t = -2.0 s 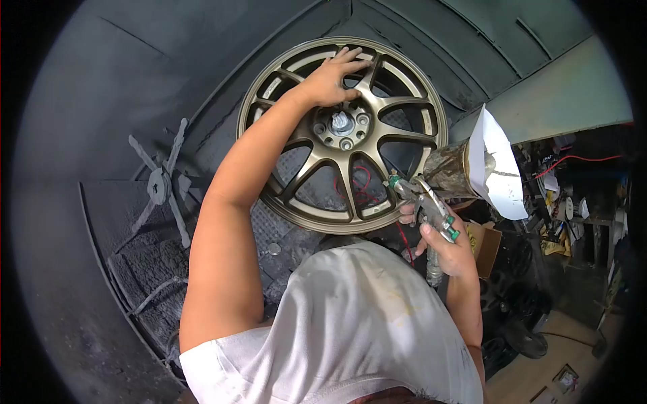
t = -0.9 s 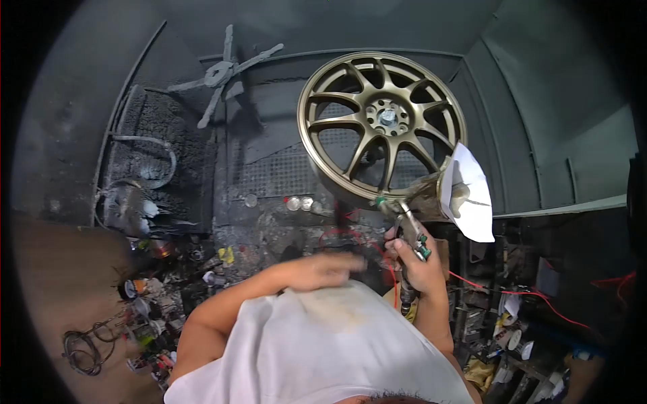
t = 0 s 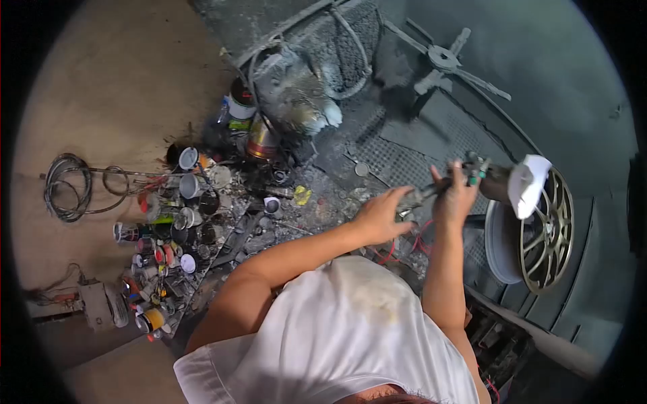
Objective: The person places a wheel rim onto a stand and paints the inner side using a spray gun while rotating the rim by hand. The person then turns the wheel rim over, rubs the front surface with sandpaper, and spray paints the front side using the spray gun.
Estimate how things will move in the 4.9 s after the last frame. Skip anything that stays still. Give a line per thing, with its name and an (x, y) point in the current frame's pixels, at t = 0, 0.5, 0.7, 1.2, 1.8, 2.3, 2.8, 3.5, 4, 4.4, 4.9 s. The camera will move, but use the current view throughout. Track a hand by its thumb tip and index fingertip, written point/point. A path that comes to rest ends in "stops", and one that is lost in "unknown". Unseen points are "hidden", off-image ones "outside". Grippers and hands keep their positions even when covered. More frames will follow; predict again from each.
spray gun with paper filter cone: (483, 182) (327, 64) (309, 60) (288, 60) (298, 59) (307, 59) stops
gray sandpaper piece: hidden hidden hidden hidden hidden hidden hidden hidden (515, 346) (537, 319) (560, 247)
left hand: (408, 223)/(407, 188) (290, 116)/(285, 111) (278, 106)/(275, 103) (276, 112)/(277, 110) (421, 263)/(426, 258) (444, 334)/(445, 328) (457, 346)/(456, 339) (462, 329)/(462, 320) (518, 348)/(518, 344) (529, 317)/(536, 306) (543, 239)/(554, 228)
right hand: (458, 164)/(473, 157) (381, 249)/(366, 247) (408, 268)/(388, 259) (403, 294)/(389, 285) (456, 353)/(450, 335) (509, 361)/(506, 362) (510, 354)/(508, 356) (513, 363)/(513, 362) (511, 353)/(515, 346) (535, 322)/(539, 314) (562, 252)/(560, 240)

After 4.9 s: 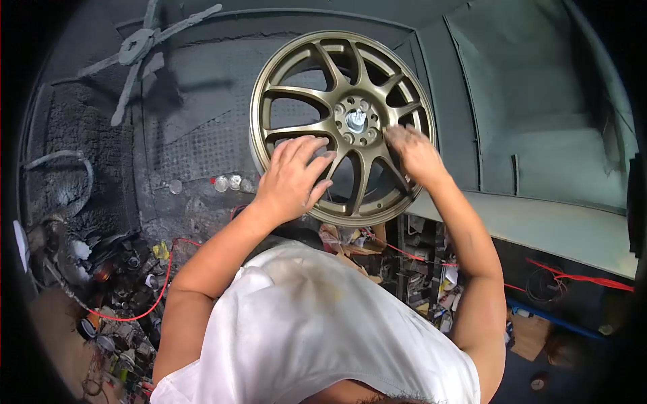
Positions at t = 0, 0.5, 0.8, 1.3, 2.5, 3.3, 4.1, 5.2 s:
bronze wheel rim: (349, 125) (347, 125) (343, 127) (345, 127) (349, 128) (350, 125) (347, 118) (346, 111)
gray sandpaper piece: (394, 139) (382, 124) (384, 120) (385, 145) (386, 151) (373, 154) (415, 263) hidden
left hand: (325, 183)/(332, 155) (320, 178)/(326, 150) (313, 171)/(320, 143) (312, 169)/(321, 145) (309, 147)/(318, 127) (350, 231)/(357, 222) (417, 175)/(404, 144) (190, 320)/(188, 321)
right hand: (402, 144)/(389, 128) (393, 137)/(378, 125) (397, 133)/(378, 119) (402, 152)/(381, 137) (397, 160)/(380, 143) (386, 160)/(373, 145) (415, 260)/(412, 256) (329, 278)/(330, 270)

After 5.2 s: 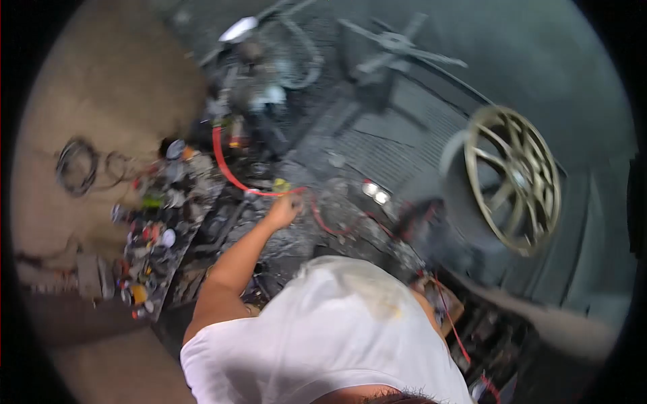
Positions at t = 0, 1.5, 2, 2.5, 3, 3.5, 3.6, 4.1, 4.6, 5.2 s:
spray gun with paper filter cone: (235, 63) (514, 175) (562, 233) (561, 235) (505, 293) (453, 320) (457, 332) (438, 317) (461, 336) (461, 343)
left hand: (299, 208)/(294, 209) (425, 222)/(440, 196) (464, 198)/(461, 200) (513, 185)/(511, 186) (423, 221)/(419, 234) (458, 241)/(462, 235) (470, 236)/(476, 229) (468, 210)/(486, 202) (459, 201)/(480, 194) (457, 192)/(477, 187)
right hand: (405, 298)/(409, 296) (481, 166)/(498, 163) (538, 236)/(544, 227) (542, 230)/(548, 227) (483, 280)/(489, 283) (440, 311)/(449, 308) (445, 324)/(452, 322) (432, 327)/(440, 318) (450, 330)/(455, 329) (449, 331)/(453, 332)

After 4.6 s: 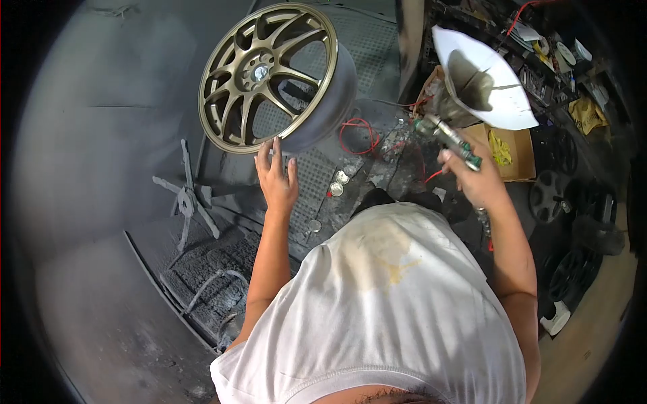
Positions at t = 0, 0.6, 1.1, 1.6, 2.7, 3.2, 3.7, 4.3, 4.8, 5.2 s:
bronze wheel rim: (273, 79) (276, 79) (276, 79) (276, 80) (278, 86) (279, 92) (280, 94) (277, 95) (276, 98) (276, 103)
spray gun with paper filter cone: (455, 119) (463, 117) (460, 131) (441, 153) (447, 167) (439, 192) (444, 187) (473, 188) (460, 219) (413, 293)
left hand: (293, 160)/(278, 139) (285, 164)/(273, 144) (280, 164)/(269, 145) (278, 164)/(269, 146) (284, 164)/(285, 152) (296, 179)/(293, 164) (294, 188)/(291, 171) (281, 196)/(279, 179) (257, 210)/(258, 194) (231, 217)/(235, 204)
right hand: (442, 155)/(444, 135) (445, 152)/(449, 135) (448, 169)/(450, 149) (437, 189)/(435, 170) (445, 198)/(443, 175) (433, 224)/(431, 201) (430, 222)/(434, 201) (454, 217)/(466, 191) (437, 250)/(445, 230) (405, 319)/(409, 298)

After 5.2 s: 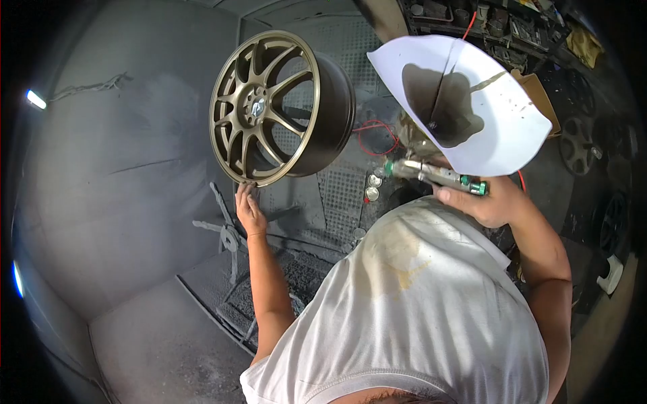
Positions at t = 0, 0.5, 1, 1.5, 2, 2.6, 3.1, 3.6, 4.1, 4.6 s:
bronze wheel rim: (276, 108) (279, 141) (277, 141) (279, 136) (280, 140) (277, 173) (273, 190) (273, 179) (274, 175) (276, 169)
spray gun with paper filter cone: (430, 149) (430, 206) (423, 201) (439, 175) (471, 175) (457, 263) (438, 250) (441, 232) (424, 237) (408, 283)
left hand: (249, 194)/(252, 184) (288, 214)/(287, 204) (297, 214)/(290, 200) (296, 214)/(289, 199) (282, 224)/(281, 209) (263, 251)/(264, 244) (286, 255)/(284, 244) (286, 248)/(284, 235) (280, 248)/(278, 237) (266, 249)/(268, 239)
right hand: (441, 190)/(432, 165) (432, 245)/(430, 218) (427, 238)/(423, 211) (435, 217)/(438, 191) (459, 215)/(464, 195) (434, 300)/(442, 272) (417, 283)/(425, 262) (422, 263)/(429, 241) (418, 270)/(424, 243) (412, 315)/(412, 287)

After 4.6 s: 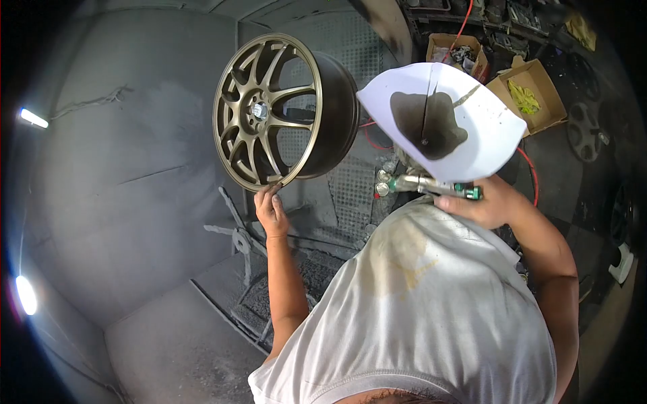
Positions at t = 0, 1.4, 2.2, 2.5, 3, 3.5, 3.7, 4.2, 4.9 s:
bronze wheel rim: (280, 112) (280, 144) (279, 140) (283, 144) (291, 177) (287, 179) (288, 177) (288, 173) (290, 169)
spray gun with paper filter cone: (427, 164) (450, 160) (451, 158) (438, 226) (437, 265) (431, 253) (450, 233) (439, 238) (453, 251)
left hand: (275, 195)/(277, 186) (301, 213)/(298, 200) (296, 217)/(295, 202) (281, 229)/(283, 217) (298, 250)/(298, 239) (301, 252)/(299, 238) (301, 251)/(300, 236) (300, 250)/(299, 236) (292, 250)/(292, 237)
right hand: (441, 200)/(433, 175) (438, 200)/(441, 179) (448, 198)/(450, 175) (445, 266)/(444, 241) (441, 294)/(436, 273) (431, 286)/(428, 264) (438, 269)/(438, 247) (438, 271)/(437, 254) (453, 286)/(453, 265)

